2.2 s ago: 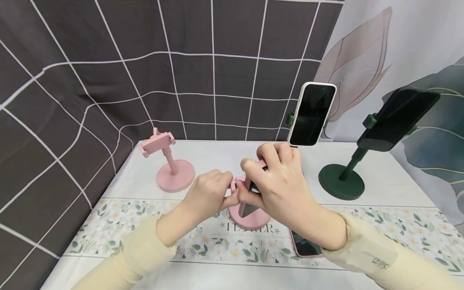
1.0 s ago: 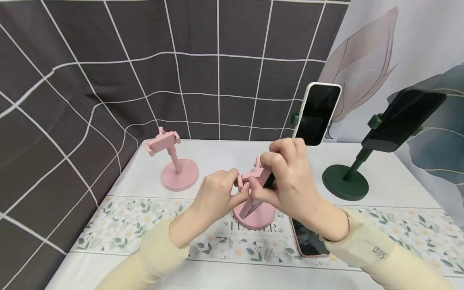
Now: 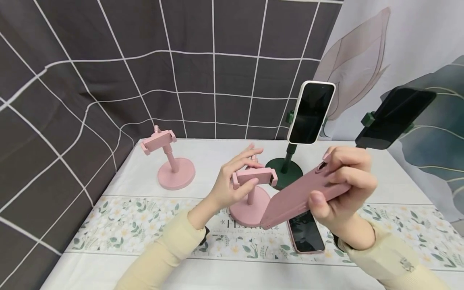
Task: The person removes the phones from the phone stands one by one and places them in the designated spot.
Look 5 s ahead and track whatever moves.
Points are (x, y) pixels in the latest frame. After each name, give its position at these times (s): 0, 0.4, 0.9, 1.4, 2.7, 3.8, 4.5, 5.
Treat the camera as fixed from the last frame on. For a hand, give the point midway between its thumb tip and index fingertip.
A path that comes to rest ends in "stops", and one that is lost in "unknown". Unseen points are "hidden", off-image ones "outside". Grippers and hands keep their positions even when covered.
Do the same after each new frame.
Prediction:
phone in a pink case: hidden hidden (307, 187) (324, 196) (335, 213) (338, 224) (338, 226) (338, 228)
right hand: (335, 187) (333, 174) (327, 158) (317, 170) (323, 190) (322, 200) (322, 202) (322, 204)

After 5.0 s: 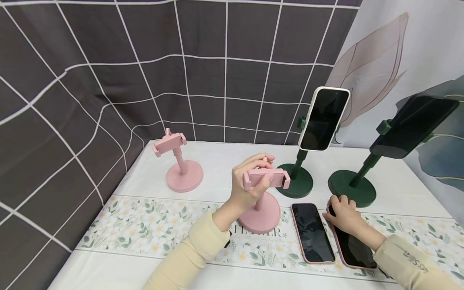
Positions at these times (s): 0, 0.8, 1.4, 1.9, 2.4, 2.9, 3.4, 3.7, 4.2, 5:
pink phone stand: (260, 201) (260, 201) (261, 199) (260, 196) (248, 175) (243, 162) (242, 159) stops
left hand: (275, 171) (275, 168) (268, 178) (265, 176) (254, 158) (247, 145) (246, 143) (243, 146) (275, 151) (309, 119)
right hand: (332, 212) (331, 207) (300, 196) (295, 203) (292, 206) (293, 206) (294, 203) (302, 189) (342, 141) (337, 121)

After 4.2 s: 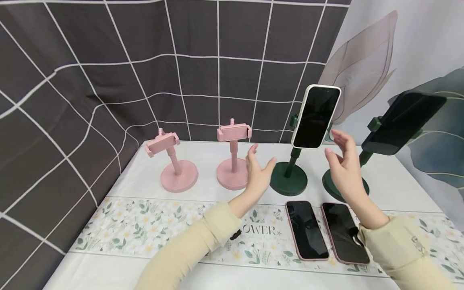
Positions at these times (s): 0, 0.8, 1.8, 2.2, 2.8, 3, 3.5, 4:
phone in a white case: (316, 117) (316, 117) (301, 126) (283, 149) (270, 164) (270, 164) (271, 160) (273, 155)
dark green phone stand: (295, 154) (295, 155) (285, 161) (269, 187) (257, 199) (256, 200) (257, 193) (257, 193)
left hand: (269, 150) (302, 117) (284, 131) (264, 154) (252, 167) (253, 169) (253, 168) (255, 162)
right hand: (334, 138) (330, 119) (320, 131) (304, 158) (291, 174) (291, 175) (291, 168) (292, 164)

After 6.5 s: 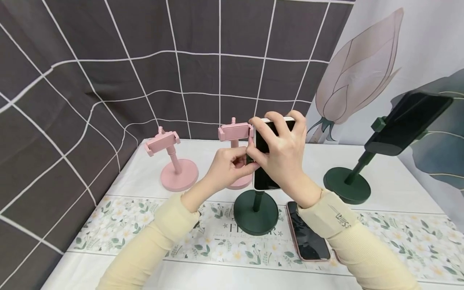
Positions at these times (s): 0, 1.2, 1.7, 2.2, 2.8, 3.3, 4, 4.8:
phone in a white case: (273, 153) (272, 153) (272, 154) (273, 155) (274, 156) (273, 158) (269, 162) (322, 167)
left hand: (257, 165) (247, 164) (247, 163) (245, 164) (248, 165) (249, 163) (251, 163) (264, 145)
right hand: (256, 129) (253, 132) (256, 135) (256, 136) (258, 139) (257, 139) (262, 141) (339, 133)

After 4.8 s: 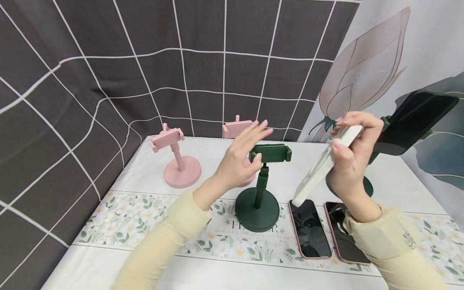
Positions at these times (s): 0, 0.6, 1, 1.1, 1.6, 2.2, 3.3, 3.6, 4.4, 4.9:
phone in a white case: (326, 165) (349, 174) (366, 193) (371, 201) (384, 224) (386, 236) (384, 237) stops
left hand: (268, 143) (275, 147) (275, 147) (275, 147) (274, 147) (274, 147) (274, 146) (273, 147) (275, 147) (268, 158)
right hand: (344, 132) (368, 144) (358, 161) (358, 169) (360, 195) (362, 205) (365, 206) (368, 208) unknown

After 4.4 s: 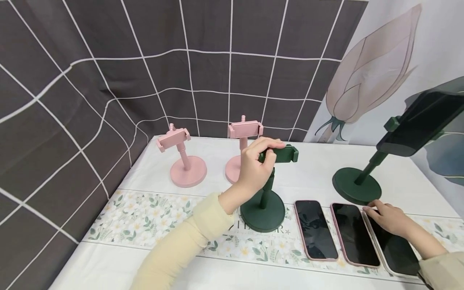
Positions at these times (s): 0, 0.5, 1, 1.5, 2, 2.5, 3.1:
dark green phone stand: (267, 187) (267, 187) (267, 186) (270, 183) (287, 165) (295, 158) (299, 154)
left hand: (281, 147) (274, 158) (274, 185) (278, 178) (295, 160) (302, 151) (306, 149)

